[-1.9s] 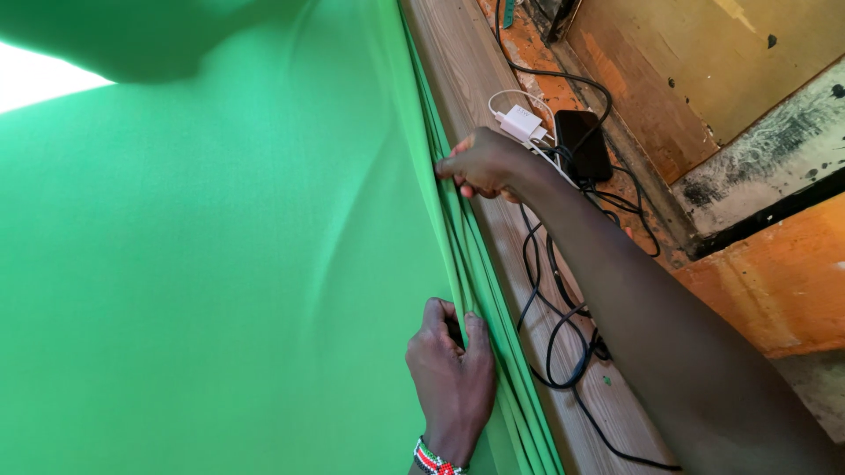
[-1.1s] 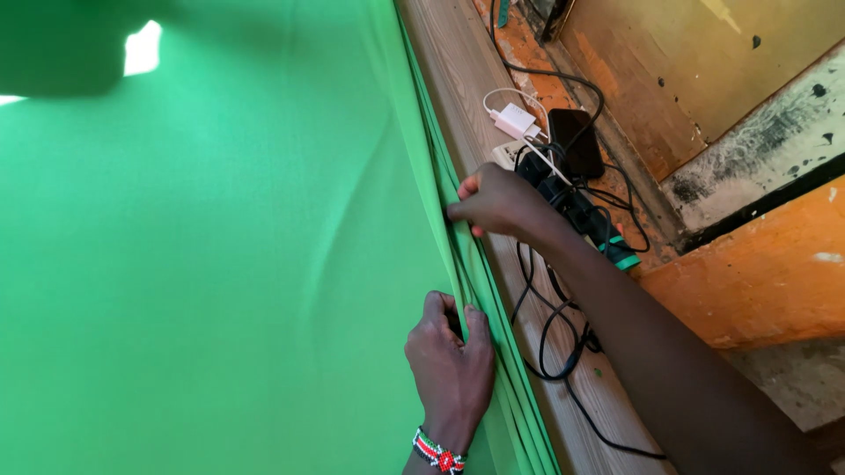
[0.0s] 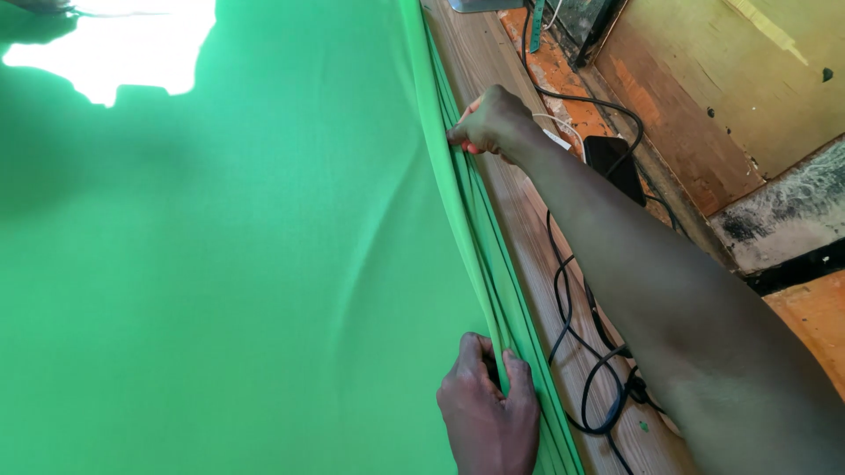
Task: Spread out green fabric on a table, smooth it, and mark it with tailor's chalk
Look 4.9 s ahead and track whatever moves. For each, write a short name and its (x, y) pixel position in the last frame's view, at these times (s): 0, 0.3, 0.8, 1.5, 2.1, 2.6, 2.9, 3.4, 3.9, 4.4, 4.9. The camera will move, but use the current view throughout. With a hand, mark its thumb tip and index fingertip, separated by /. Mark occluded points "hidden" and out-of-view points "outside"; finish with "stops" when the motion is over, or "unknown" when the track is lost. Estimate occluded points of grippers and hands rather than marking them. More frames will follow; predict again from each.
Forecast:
layered green fabric: (264, 253) (270, 257) (271, 284) (274, 291) (264, 310) (266, 455) outside outside outside outside outside
left hand: (506, 355)/(497, 375) (506, 356)/(496, 377) (508, 353)/(498, 374) (507, 353)/(501, 376) (525, 351)/(515, 364) (525, 351)/(539, 347) (533, 352)/(542, 335) outside outside outside outside
right hand: (447, 140)/(460, 142) (452, 145)/(465, 137) (450, 148)/(463, 143) (456, 163)/(459, 168) (450, 161)/(453, 165) outside outside outside outside outside outside

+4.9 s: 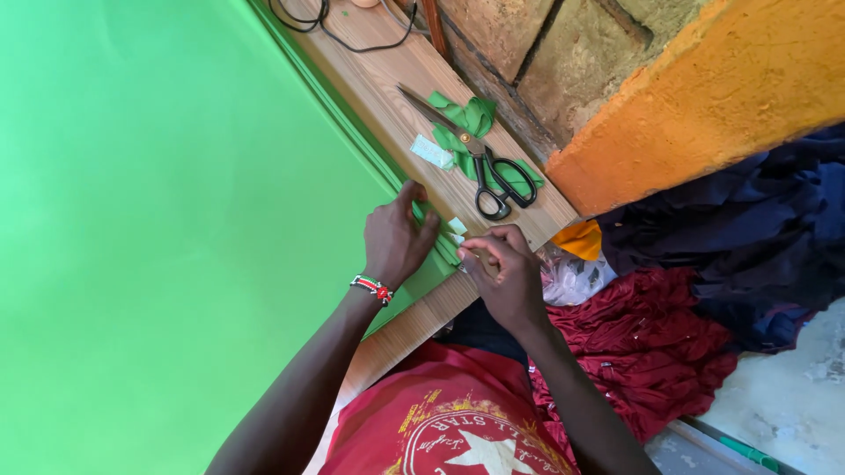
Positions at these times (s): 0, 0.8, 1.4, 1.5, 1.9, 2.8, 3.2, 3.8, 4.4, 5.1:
layered green fabric: (182, 224) (178, 230) (173, 234) (173, 236) (167, 240) (158, 246) (150, 252) stops
left hand: (432, 217)/(423, 202) (435, 224)/(419, 205) (426, 242)/(405, 205) (424, 242)/(410, 204) (422, 241)/(433, 229) (416, 239)/(425, 234) (418, 244)/(426, 233) (417, 245)/(427, 235) (418, 245)/(430, 236) (416, 244)/(422, 231)
right hand: (464, 253)/(466, 248) (447, 263)/(457, 260) (453, 258)/(460, 249) (450, 261)/(461, 252) (440, 266)/(449, 264) (438, 265)/(451, 260) (440, 261)/(445, 265) (461, 254)/(471, 255) (442, 265)/(451, 264) (462, 256)/(472, 254)

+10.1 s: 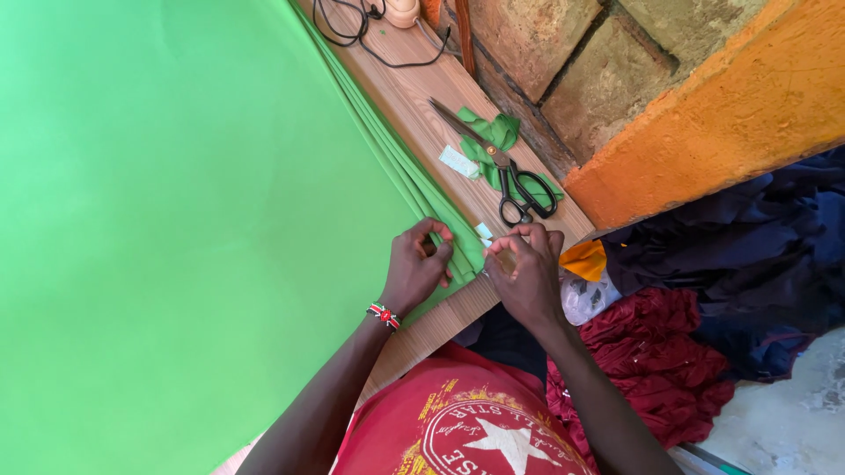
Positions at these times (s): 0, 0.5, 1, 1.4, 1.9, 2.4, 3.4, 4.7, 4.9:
left hand: (447, 248)/(452, 238) (442, 246)/(456, 242) (442, 245)/(456, 241) (445, 234)/(446, 212) (443, 230)/(458, 210) (461, 238)/(460, 238) (450, 247)/(458, 242) (448, 251)/(456, 242) (444, 251)/(454, 227)
right hand: (489, 256)/(498, 255) (466, 269)/(475, 266) (468, 264)/(480, 259) (480, 256)/(488, 253) (472, 268)/(482, 262) (474, 263)/(481, 259) (483, 264)/(491, 263) (465, 268)/(475, 265) (470, 265)/(474, 265)

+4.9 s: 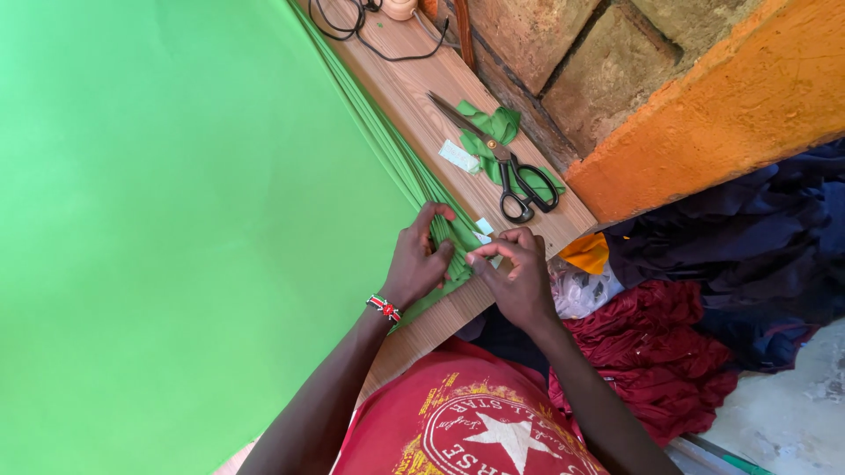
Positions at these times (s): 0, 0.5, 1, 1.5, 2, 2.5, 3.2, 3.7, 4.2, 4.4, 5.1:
left hand: (446, 247)/(456, 222) (448, 245)/(456, 237) (444, 246)/(451, 217) (446, 245)/(457, 239) (443, 248)/(458, 236) (441, 247)/(447, 210) (439, 247)/(453, 217) (440, 247)/(456, 240) stops

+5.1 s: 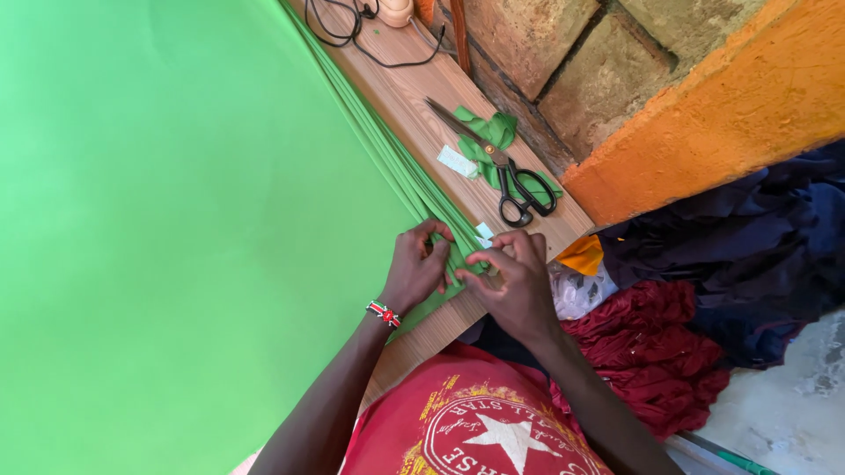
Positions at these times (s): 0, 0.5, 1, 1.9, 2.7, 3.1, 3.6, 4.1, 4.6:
layered green fabric: (193, 231) (190, 234) (188, 237) (181, 224) (168, 237) stops
small white label sheet: (457, 161) (457, 161) (457, 161) (457, 161) (457, 161) (442, 166) (442, 168) (447, 180) (446, 179)
left hand: (444, 250)/(457, 242) (439, 249)/(439, 217) (438, 249)/(456, 239) (458, 254)/(469, 234) (476, 257)/(476, 235) stops
right hand: (463, 269)/(476, 260) (487, 256)/(495, 254) (458, 275)/(467, 267) (490, 254)/(493, 251) (455, 167)/(456, 148) (442, 173)/(449, 160) (444, 178)/(449, 163) (451, 168)/(452, 169) (459, 180)/(467, 178)

